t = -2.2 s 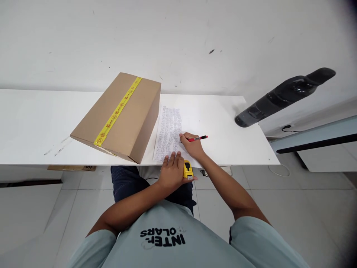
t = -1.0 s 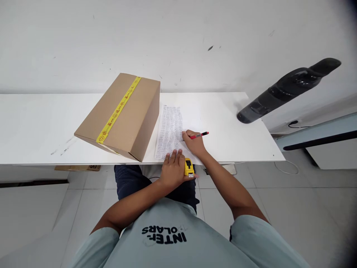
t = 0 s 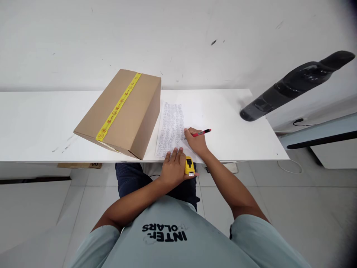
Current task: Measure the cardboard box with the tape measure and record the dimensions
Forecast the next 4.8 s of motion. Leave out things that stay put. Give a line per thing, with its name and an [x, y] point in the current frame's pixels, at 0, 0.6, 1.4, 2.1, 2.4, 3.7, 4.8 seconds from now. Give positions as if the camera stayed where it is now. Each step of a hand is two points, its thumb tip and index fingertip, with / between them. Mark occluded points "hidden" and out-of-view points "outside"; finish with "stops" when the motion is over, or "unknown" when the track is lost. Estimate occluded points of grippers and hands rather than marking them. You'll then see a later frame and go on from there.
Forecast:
cardboard box with yellow tape: [121, 113] [121, 113] [121, 113] [121, 113] [121, 113] [121, 113] [121, 135]
yellow tape measure: [189, 167] [188, 165] [152, 179] [157, 178] [179, 145] [156, 160] [188, 149]
red and black pen: [199, 134] [197, 134] [161, 125] stops
left hand: [196, 174]/[183, 153] [195, 174]/[183, 152] [165, 195]/[153, 159] [97, 181]/[99, 181] [40, 130]/[43, 127] [87, 166]/[83, 170] [89, 171]/[91, 155]
right hand: [184, 129]/[192, 138] [185, 127]/[191, 137] [158, 188]/[151, 168] [153, 187]/[150, 170] [174, 150]/[179, 136] [153, 171]/[155, 158] [183, 152]/[188, 151]

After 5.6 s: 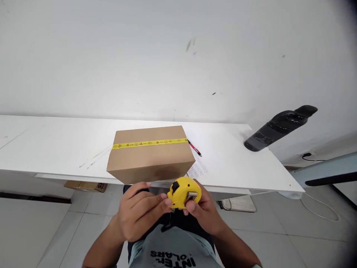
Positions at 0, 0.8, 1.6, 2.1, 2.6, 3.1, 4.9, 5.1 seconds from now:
yellow tape measure: [184, 193] [207, 150] [204, 151] [207, 150] [213, 180] [192, 181] [180, 207] [205, 172]
left hand: [162, 207]/[171, 204] [99, 172]/[101, 168] [102, 173]/[103, 168] [115, 176]/[112, 163] [140, 202]/[138, 204] [134, 190]/[115, 181] [153, 222]/[155, 229] unknown
right hand: [187, 204]/[180, 195] [210, 154]/[204, 150] [211, 155]/[206, 152] [210, 154]/[206, 151] [217, 183]/[213, 172] [193, 182]/[197, 165] [184, 221]/[176, 197] [204, 182]/[203, 165]

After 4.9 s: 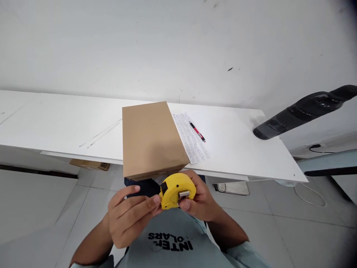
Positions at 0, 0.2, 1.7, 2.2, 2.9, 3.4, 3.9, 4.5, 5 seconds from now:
yellow tape measure: [177, 191] [208, 157] [192, 164] [182, 194] [188, 177] [179, 178] stops
red and black pen: [197, 132] [197, 132] [197, 132] [197, 132] [195, 133] [212, 141] stops
sheet of paper with handwriting: [197, 137] [197, 137] [197, 137] [197, 137] [194, 140] [189, 140] stops
right hand: [181, 205]/[175, 181] [206, 167]/[206, 149] [190, 173]/[192, 156] [204, 197]/[184, 188] [195, 130]/[190, 126] [204, 132]/[193, 134] [194, 140]/[194, 143] stops

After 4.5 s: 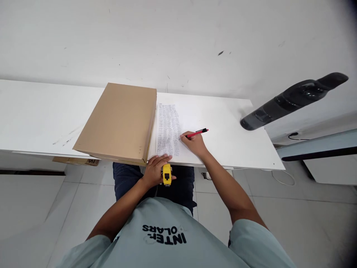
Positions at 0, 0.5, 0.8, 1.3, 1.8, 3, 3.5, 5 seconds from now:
yellow tape measure: [167, 175] [167, 174] [167, 175] [167, 175] [168, 175] [158, 207] [152, 190] [181, 146]
red and black pen: [195, 134] [195, 134] [195, 135] [193, 135] [195, 134] [158, 131] stops
left hand: [174, 175]/[170, 164] [174, 176]/[170, 163] [174, 177]/[171, 163] [174, 178]/[172, 159] [175, 178]/[172, 158] [175, 216]/[158, 183] [153, 212]/[141, 189] [53, 145]/[55, 137]
right hand: [180, 137]/[180, 140] [181, 136]/[181, 140] [181, 136]/[182, 140] [182, 136]/[182, 140] [182, 136]/[183, 140] [178, 143]/[174, 141] [154, 197]/[150, 185] [178, 154]/[183, 140]

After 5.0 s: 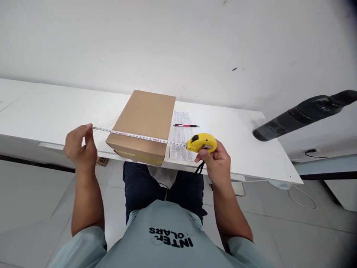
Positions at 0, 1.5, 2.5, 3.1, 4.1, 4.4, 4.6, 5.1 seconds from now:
yellow tape measure: [202, 144] [204, 166] [192, 159] [177, 167] [186, 143] [187, 144] [186, 142] [183, 169]
left hand: [92, 135]/[93, 129] [181, 164]/[173, 147] [105, 143]/[106, 132] [130, 160]/[136, 160] [103, 139]/[95, 127] [103, 139]/[95, 127] [101, 137]/[95, 128] [170, 182]/[174, 180]
right hand: [198, 151]/[202, 140] [211, 165]/[202, 157] [196, 163]/[195, 150] [181, 174]/[182, 157] [186, 150]/[192, 132] [187, 152]/[193, 134] [186, 151]/[191, 132] [189, 169]/[182, 155]

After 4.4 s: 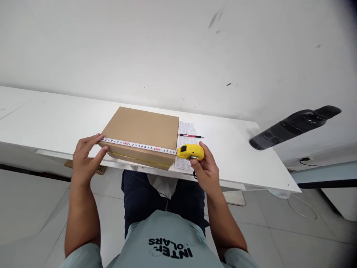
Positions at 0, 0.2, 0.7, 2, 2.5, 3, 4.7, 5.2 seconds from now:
cardboard box with yellow tape: [141, 137] [141, 137] [141, 137] [142, 135] [157, 145] [162, 132] stops
yellow tape measure: [191, 153] [190, 151] [187, 177] [176, 182] [184, 199] [184, 183] [196, 136] [185, 186]
left hand: [109, 146]/[102, 135] [107, 145]/[101, 135] [174, 190]/[179, 188] [119, 151]/[114, 148] [122, 116]/[118, 118] [161, 221]/[150, 183] [136, 156]/[132, 147] [163, 197]/[169, 199]
right hand: [191, 160]/[196, 142] [189, 159]/[194, 141] [193, 177]/[185, 163] [181, 169]/[172, 160] [190, 181]/[178, 176] [192, 201]/[177, 166] [193, 143]/[201, 128] [187, 196]/[183, 182]

